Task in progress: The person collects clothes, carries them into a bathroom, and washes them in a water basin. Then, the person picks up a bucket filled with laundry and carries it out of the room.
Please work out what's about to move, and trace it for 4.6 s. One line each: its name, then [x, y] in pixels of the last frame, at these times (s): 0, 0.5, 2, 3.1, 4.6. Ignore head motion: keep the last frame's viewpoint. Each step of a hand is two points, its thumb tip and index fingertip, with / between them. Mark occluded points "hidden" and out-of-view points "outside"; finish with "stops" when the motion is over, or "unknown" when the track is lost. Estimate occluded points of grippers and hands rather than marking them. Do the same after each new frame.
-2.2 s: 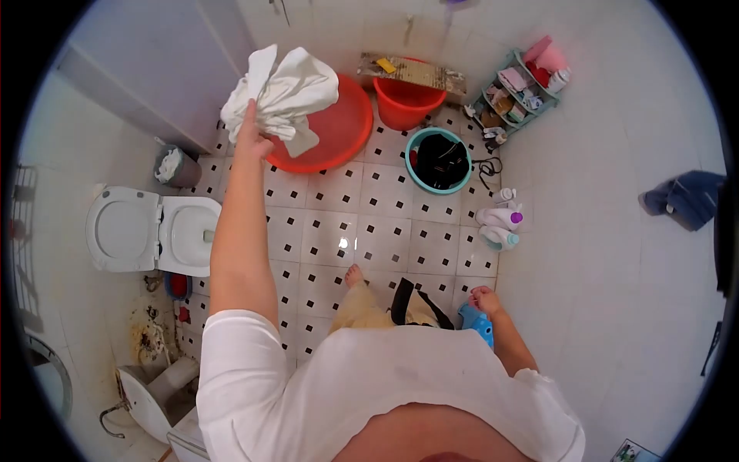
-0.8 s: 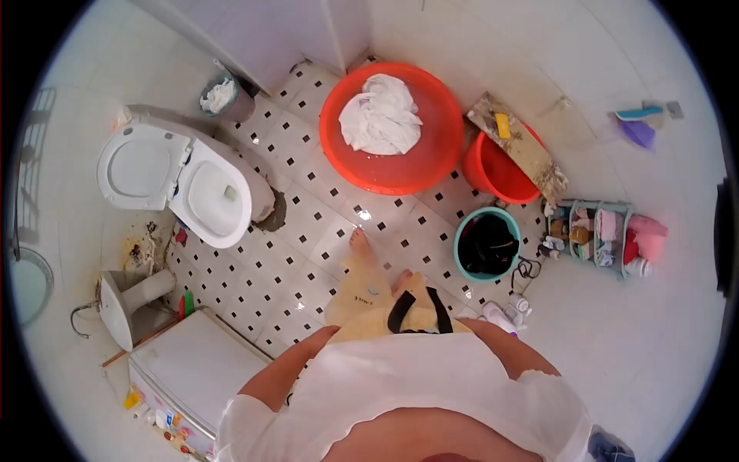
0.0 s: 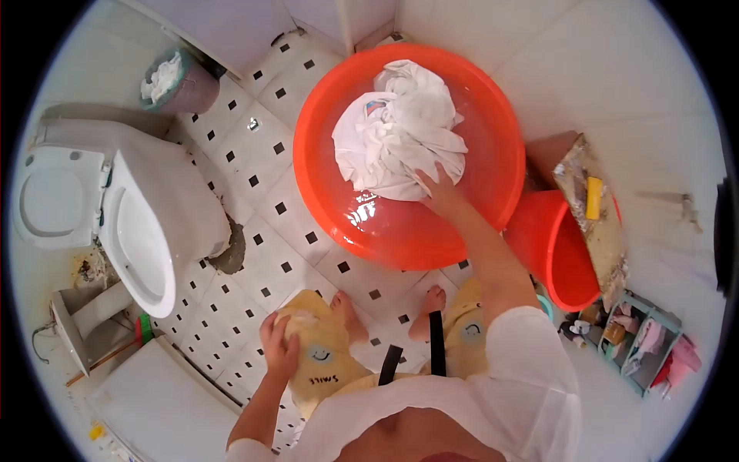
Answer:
white garment: [424, 119] [419, 130] [435, 175] [416, 196] [404, 210]
white garment with a small print: [373, 148] [370, 167] [395, 189] [405, 157] [458, 148]
left hand: [293, 337]/[288, 320] [289, 343]/[278, 331] [298, 327]/[289, 312] [298, 320]/[291, 305] [303, 315]/[296, 300]
right hand: [425, 200]/[419, 174] [389, 210]/[395, 189] [410, 231]/[407, 211] [437, 144]/[431, 129] [495, 98]/[488, 87]

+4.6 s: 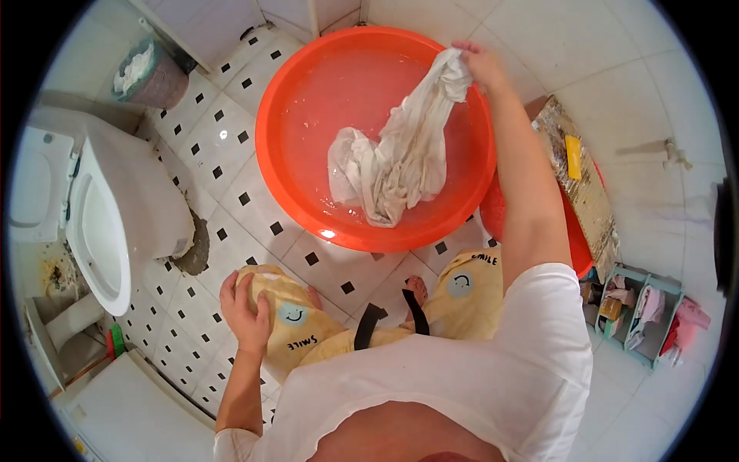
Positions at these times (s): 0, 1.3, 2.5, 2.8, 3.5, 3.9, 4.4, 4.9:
white garment with a small print: [425, 115] [416, 133] [431, 127] [440, 131] [415, 138] [412, 141] [427, 147] [418, 147]
left hand: [260, 296]/[251, 278] [263, 290]/[256, 271] stops
right hand: [459, 55]/[451, 47] [463, 134]/[457, 131] [466, 160]/[470, 152] [424, 159]/[427, 142] [431, 163]/[439, 153] [434, 165]/[436, 164] [470, 151]/[471, 146] [414, 188]/[416, 179]

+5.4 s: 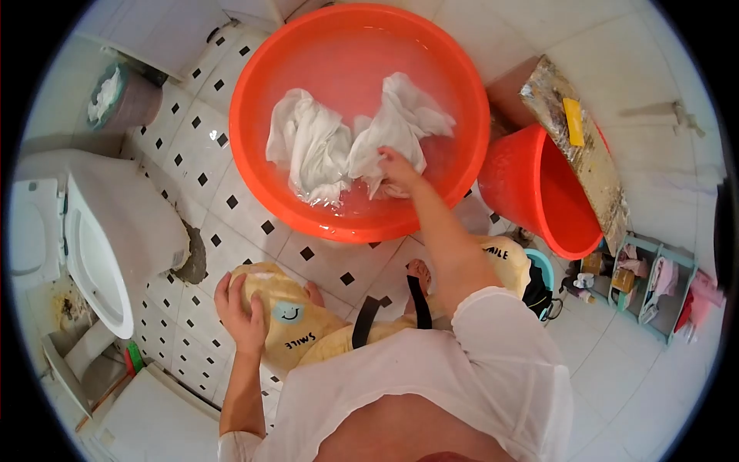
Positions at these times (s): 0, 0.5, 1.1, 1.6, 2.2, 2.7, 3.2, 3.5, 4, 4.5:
white garment: [308, 144] [308, 144] [308, 144] [308, 144] [308, 144] [308, 144] [308, 144] [308, 144] [308, 144] [302, 113]
white garment with a small print: [395, 132] [409, 140] [396, 144] [370, 152] [387, 143] [393, 136] [394, 138] [382, 136] [381, 114] [396, 118]
right hand: [378, 164]/[374, 154] [431, 148]/[436, 135] [351, 177]/[354, 175] [364, 107]/[356, 112] [443, 79]/[452, 71] [352, 189]/[351, 160] [354, 167]/[357, 156] [353, 119]/[356, 112] [377, 101]/[371, 83] [332, 196]/[317, 184]

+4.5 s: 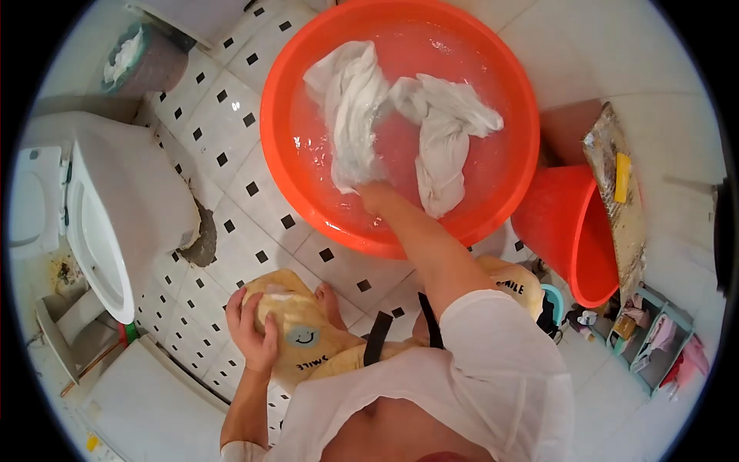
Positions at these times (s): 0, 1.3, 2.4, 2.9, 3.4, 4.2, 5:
white garment: [351, 113] [384, 99] stops
white garment with a small print: [445, 131] [451, 110] [445, 131] [450, 131] [437, 145] [406, 163] [406, 163]
right hand: [364, 202]/[349, 186] [416, 127]/[421, 103] [464, 142]/[468, 133] [422, 179]/[440, 145] [400, 211]/[395, 194] [439, 235]/[422, 225] [502, 342]/[490, 341]

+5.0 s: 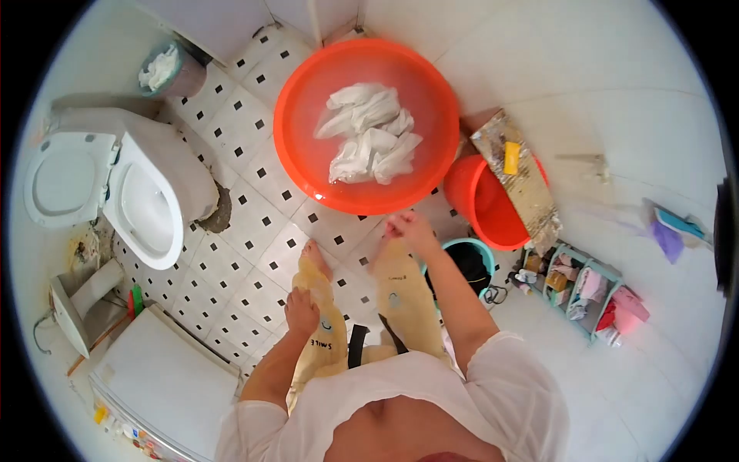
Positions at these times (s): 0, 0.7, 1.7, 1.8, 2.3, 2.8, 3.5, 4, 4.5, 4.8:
left hand: [315, 308]/[307, 291] [249, 372]/[252, 366] [301, 414]/[302, 407] [299, 419]/[300, 412] unknown
right hand: [391, 220]/[389, 223] [421, 324]/[414, 314] [467, 351]/[464, 345] [461, 352]/[458, 346] [367, 364]/[366, 358] [248, 412]/[250, 406] [189, 408]/[191, 402] [203, 429]/[204, 425] outside/[278, 460] outside

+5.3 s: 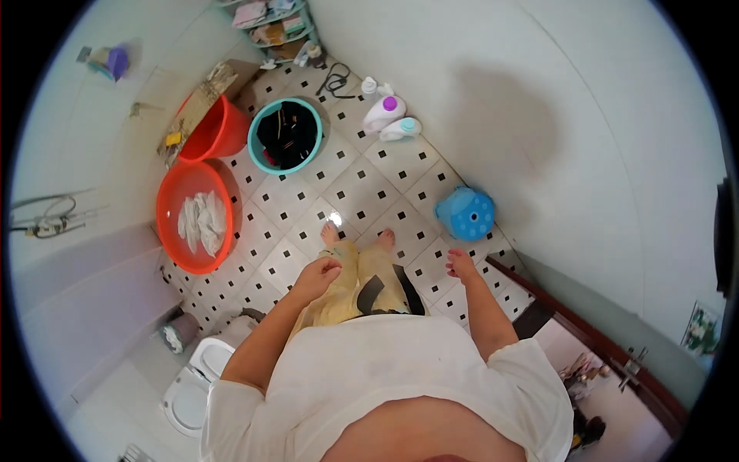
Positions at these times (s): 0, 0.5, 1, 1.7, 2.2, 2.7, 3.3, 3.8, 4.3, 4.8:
teal basin of dark clothes: [285, 136] [285, 136] [285, 136] [285, 136] [290, 141] [285, 128] [305, 112] [340, 179] [373, 189] [386, 233]
left hand: [339, 270]/[340, 267] [277, 228]/[278, 223] [240, 188]/[242, 189] [255, 186]/[246, 185] [242, 178]/[237, 174] [253, 164]/[248, 166] [267, 131]/[273, 122] [285, 151]/[301, 139] [342, 149]/[357, 147] [381, 176]/[396, 176]
right hand: [449, 256]/[448, 251] [395, 195]/[398, 189] [328, 138]/[331, 136] [325, 141]/[329, 139] [324, 151]/[325, 150] [321, 140]/[324, 138] [367, 162]/[371, 157] [456, 247]/[450, 239] [430, 282]/[419, 281] [389, 323]/[379, 317]

